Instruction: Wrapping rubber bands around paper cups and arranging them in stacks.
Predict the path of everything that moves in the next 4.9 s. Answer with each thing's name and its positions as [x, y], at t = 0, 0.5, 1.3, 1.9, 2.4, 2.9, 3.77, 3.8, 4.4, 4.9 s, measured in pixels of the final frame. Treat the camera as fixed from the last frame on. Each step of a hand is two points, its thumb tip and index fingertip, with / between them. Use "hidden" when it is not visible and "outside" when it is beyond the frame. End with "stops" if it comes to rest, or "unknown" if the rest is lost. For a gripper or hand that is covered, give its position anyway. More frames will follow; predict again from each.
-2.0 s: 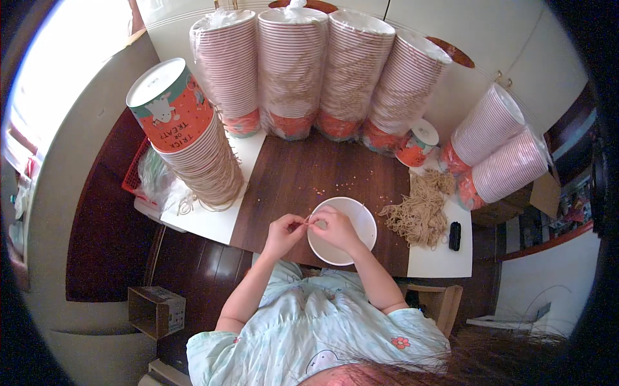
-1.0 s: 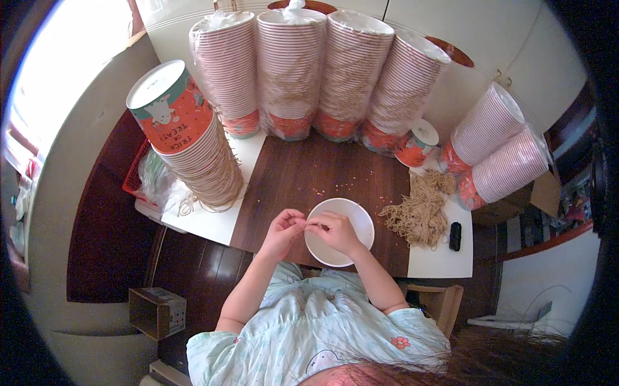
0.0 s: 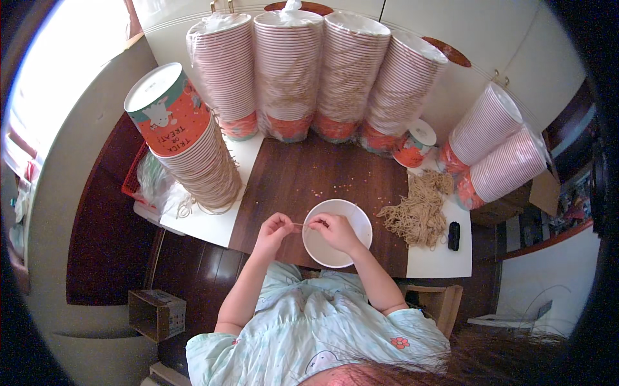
left hand: [292, 226]/[292, 223] [303, 228]/[303, 228] [303, 227]/[303, 226] [305, 229]/[303, 225] [297, 231]/[295, 227] [296, 233]/[294, 228] [300, 232]/[296, 225] [301, 231]/[297, 225] [293, 229]/[294, 224] [294, 232]/[294, 229]
right hand: [312, 225]/[311, 223] [312, 225]/[311, 222] [314, 223]/[315, 222] [312, 224]/[313, 220] [310, 219]/[312, 209] [308, 225]/[310, 215] [305, 219]/[305, 209] [304, 219]/[305, 210] [312, 213]/[314, 202] [304, 228]/[307, 219]

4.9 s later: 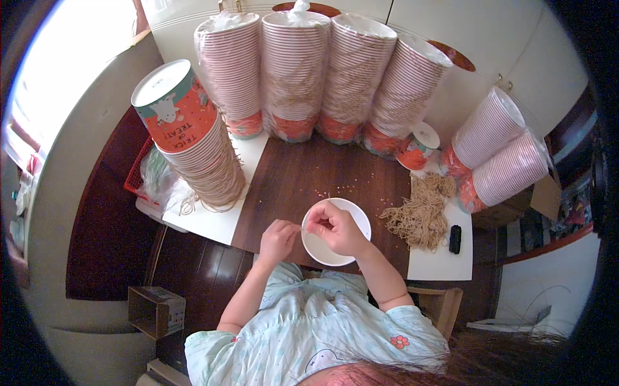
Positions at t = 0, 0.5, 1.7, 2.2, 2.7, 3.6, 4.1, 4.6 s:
white-lined paper bucket: [337, 232] [337, 232] [340, 229] [359, 223] [345, 236] [347, 237] stops
piece of tan twine: [306, 230] [308, 229] [391, 248] [362, 245] [367, 251] stops
left hand: [296, 231]/[297, 228] [298, 235]/[299, 231] [335, 203]/[339, 193] [334, 202]/[332, 195] [312, 243]/[308, 232] [315, 246]/[310, 236] stops
right hand: [308, 226]/[310, 218] [314, 221]/[318, 213] [433, 266]/[424, 260] [359, 230]/[358, 230] [323, 228]/[324, 228] [319, 238]/[323, 234] [318, 234]/[320, 233] [322, 232]/[323, 232]

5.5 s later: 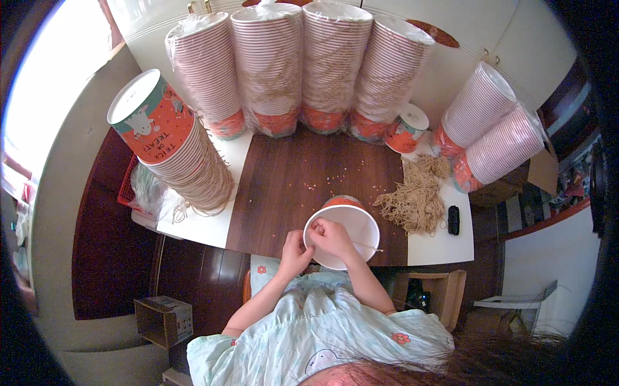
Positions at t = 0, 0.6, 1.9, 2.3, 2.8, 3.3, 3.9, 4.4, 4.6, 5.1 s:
piece of tan twine: [366, 246] [366, 247] [365, 248] [367, 245] [369, 238] [368, 230] [363, 224] [304, 236] stops

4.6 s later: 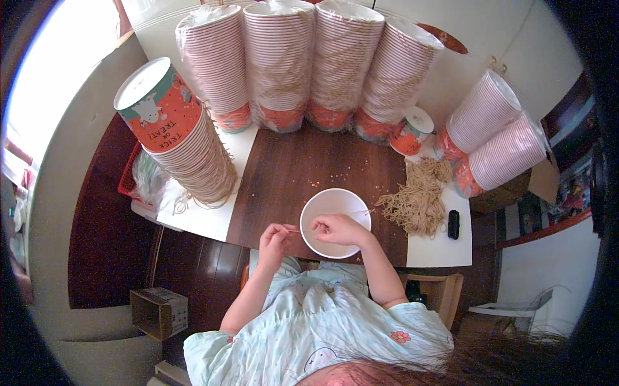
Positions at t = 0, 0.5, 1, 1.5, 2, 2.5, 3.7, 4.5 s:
piece of tan twine: [306, 232] [305, 231] [357, 214] [360, 213] [314, 235] [304, 226] [316, 226] [311, 226]
left hand: [284, 230]/[287, 231] [276, 214]/[277, 210] [276, 225]/[279, 222] [293, 227]/[306, 227] [300, 226]/[309, 226] [282, 203]/[290, 203] [312, 223]/[316, 228] [308, 229]/[304, 224]
right hand: [318, 237]/[315, 228] [316, 232]/[313, 221] [314, 225]/[312, 218] [311, 231]/[312, 223] [313, 242]/[313, 228] [316, 243]/[315, 231] [321, 230]/[325, 225] [310, 237]/[315, 229]

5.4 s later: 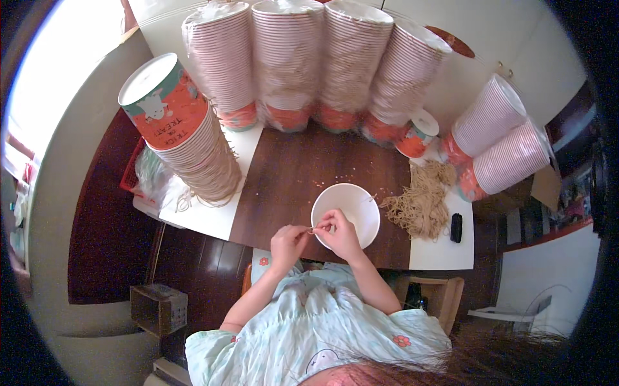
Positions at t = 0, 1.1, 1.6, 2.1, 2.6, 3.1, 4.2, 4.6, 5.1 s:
right hand: [315, 229]/[325, 217] [318, 238]/[321, 230] [320, 233]/[320, 226] [319, 229]/[319, 226] [318, 230]/[316, 228] [317, 232]/[317, 230] stops

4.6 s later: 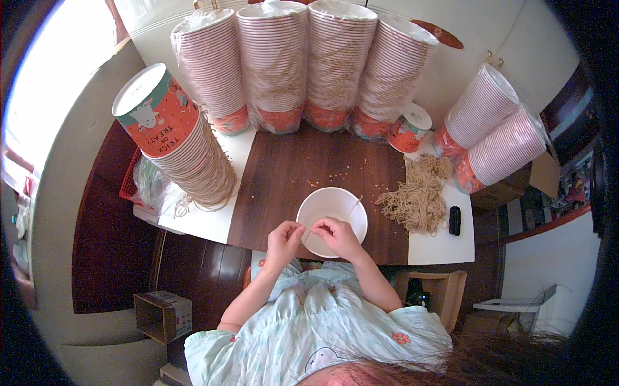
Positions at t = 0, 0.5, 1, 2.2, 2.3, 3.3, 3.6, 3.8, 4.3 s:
piece of tan twine: [309, 231] [309, 232] [308, 230] [314, 236] [306, 239] stops
left hand: [302, 228]/[301, 229] [302, 227]/[301, 229] [306, 234]/[305, 229] [299, 241]/[298, 238] [299, 240]/[298, 237] [299, 243]/[298, 240] [296, 241]/[296, 238] [297, 239]/[296, 234] [297, 236]/[299, 237]
right hand: [315, 230]/[316, 228] [316, 233]/[316, 231] [312, 230]/[313, 227] [332, 231]/[335, 221] [329, 235]/[331, 224] [303, 239]/[306, 237] [307, 234]/[309, 232] stops

